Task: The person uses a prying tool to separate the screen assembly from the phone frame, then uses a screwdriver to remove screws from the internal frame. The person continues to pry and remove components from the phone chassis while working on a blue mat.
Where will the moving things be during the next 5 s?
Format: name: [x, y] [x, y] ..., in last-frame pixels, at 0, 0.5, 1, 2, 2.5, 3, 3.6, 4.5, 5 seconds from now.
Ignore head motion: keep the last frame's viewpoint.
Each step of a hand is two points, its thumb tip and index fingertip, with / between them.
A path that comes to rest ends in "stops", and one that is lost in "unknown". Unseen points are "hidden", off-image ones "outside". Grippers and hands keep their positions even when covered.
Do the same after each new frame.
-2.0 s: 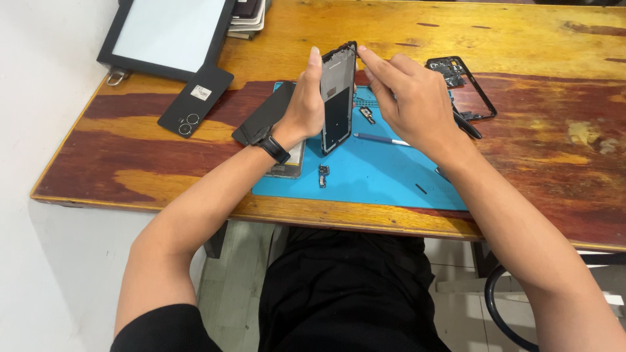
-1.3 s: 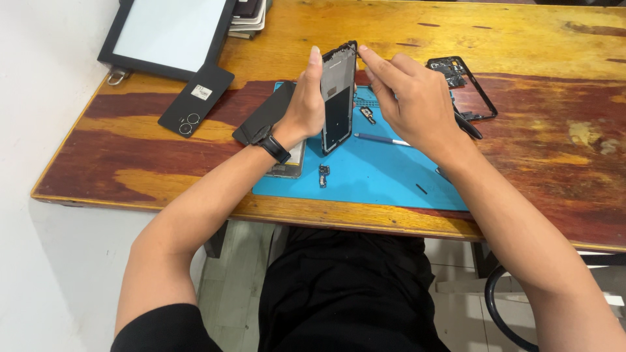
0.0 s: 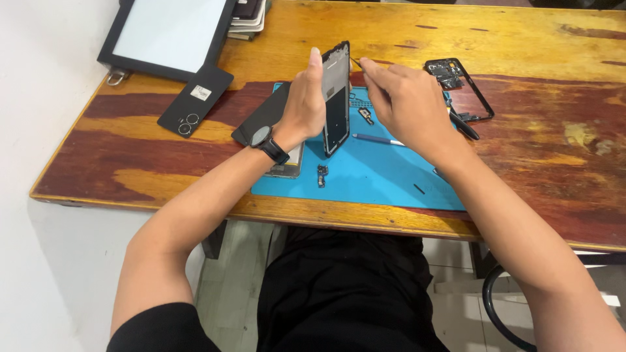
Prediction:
silver-handled prying tool: [359, 64] [385, 96] [391, 92] [386, 99] [384, 102] [382, 105] [381, 112] stops
left hand: [312, 58]/[338, 90] [310, 61]/[347, 77] [317, 51]/[339, 88] [319, 41]/[331, 69] [314, 44]/[330, 55] [309, 44]/[338, 67] [301, 43]/[341, 66] [300, 46]/[339, 69] [304, 46]/[339, 72]
right hand: [368, 78]/[362, 60] [367, 82]/[358, 66] [374, 85]/[358, 66] [368, 97]/[354, 83] [369, 99]/[356, 88] [364, 103]/[353, 92] [367, 111]/[357, 103] [368, 114]/[361, 106] [364, 115]/[361, 106]

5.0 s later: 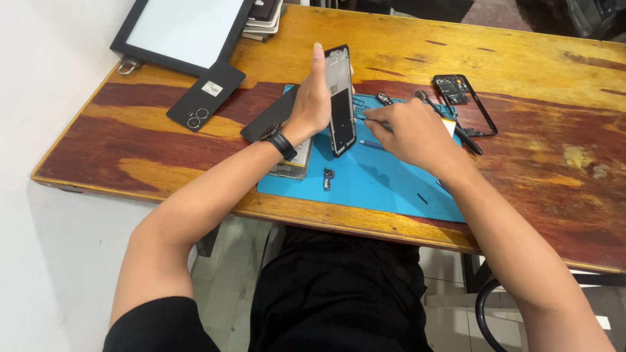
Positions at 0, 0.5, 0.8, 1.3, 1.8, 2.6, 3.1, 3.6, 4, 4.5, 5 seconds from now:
grey and black phone frame: [339, 101] [334, 99] [337, 100] [346, 109] [357, 112] [350, 108] [345, 109] [338, 109] [341, 110] [352, 116] [352, 115]
silver-handled prying tool: [382, 124] [360, 113] [362, 108] [370, 89] [382, 79] [362, 97] [372, 119] [368, 139] [362, 151] [360, 155] [371, 146]
left hand: [315, 54]/[346, 81] [305, 50]/[341, 77] [311, 55]/[344, 81] [331, 71]/[332, 96] [342, 76]/[363, 83] [336, 72]/[343, 101] [325, 70]/[362, 86] [311, 67]/[354, 89] [315, 69]/[357, 91] [338, 84]/[367, 104] [339, 80]/[369, 98]
right hand: [368, 124]/[366, 115] [361, 117]/[370, 114] [363, 113]/[371, 110] [373, 95]/[380, 91] [384, 81]/[383, 86] [362, 107]/[364, 100] [357, 114]/[357, 106] [349, 141]/[348, 137] [348, 157]/[347, 153] [347, 165]/[348, 160] [358, 157]/[362, 151]

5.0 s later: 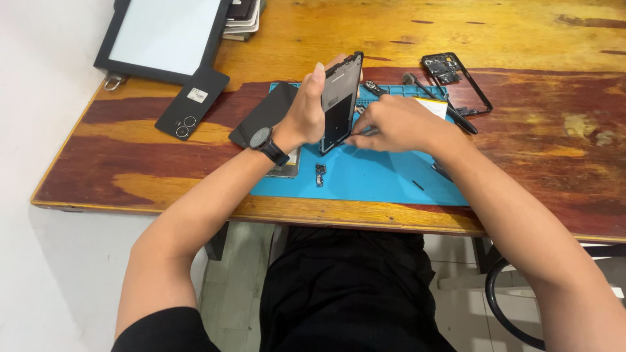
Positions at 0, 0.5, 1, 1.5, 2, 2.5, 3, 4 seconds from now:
grey and black phone frame: [340, 103] [339, 99] [338, 99] [335, 96] [337, 95] [323, 94] [322, 92] [315, 85]
silver-handled prying tool: [365, 133] [371, 127] [379, 122] [369, 128] [373, 128] [375, 127] [369, 128] [366, 96]
left hand: [321, 68]/[357, 84] [312, 61]/[355, 76] [312, 60]/[353, 79] [306, 53]/[352, 75] [310, 54]/[351, 77] [284, 44]/[334, 65] [285, 44]/[333, 66] [278, 50]/[331, 62]
right hand: [353, 146]/[357, 139] [359, 141]/[360, 137] [367, 134]/[382, 128] [355, 143]/[369, 139] [359, 143]/[375, 132] [359, 142]/[374, 128] [353, 144]/[371, 133] [350, 118]/[365, 112]

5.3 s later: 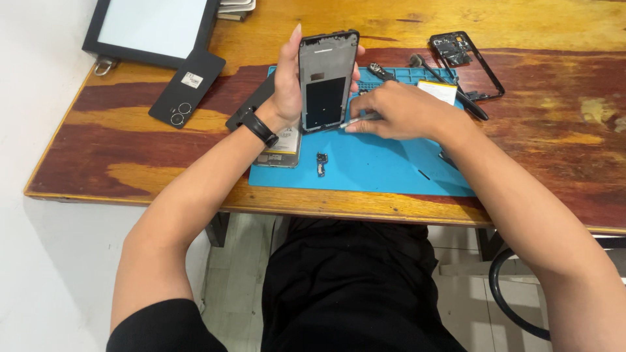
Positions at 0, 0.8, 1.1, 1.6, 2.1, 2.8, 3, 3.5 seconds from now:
silver-handled prying tool: [363, 118] [377, 111] [378, 111] [377, 110] [378, 111] [375, 113] [368, 119] [355, 123]
right hand: [349, 133]/[359, 123] [365, 124]/[372, 112] [366, 123]/[374, 111] [361, 124]/[369, 112] [361, 124]/[372, 115] [361, 127]/[373, 119] [350, 133]/[361, 124] [341, 135]/[350, 127]

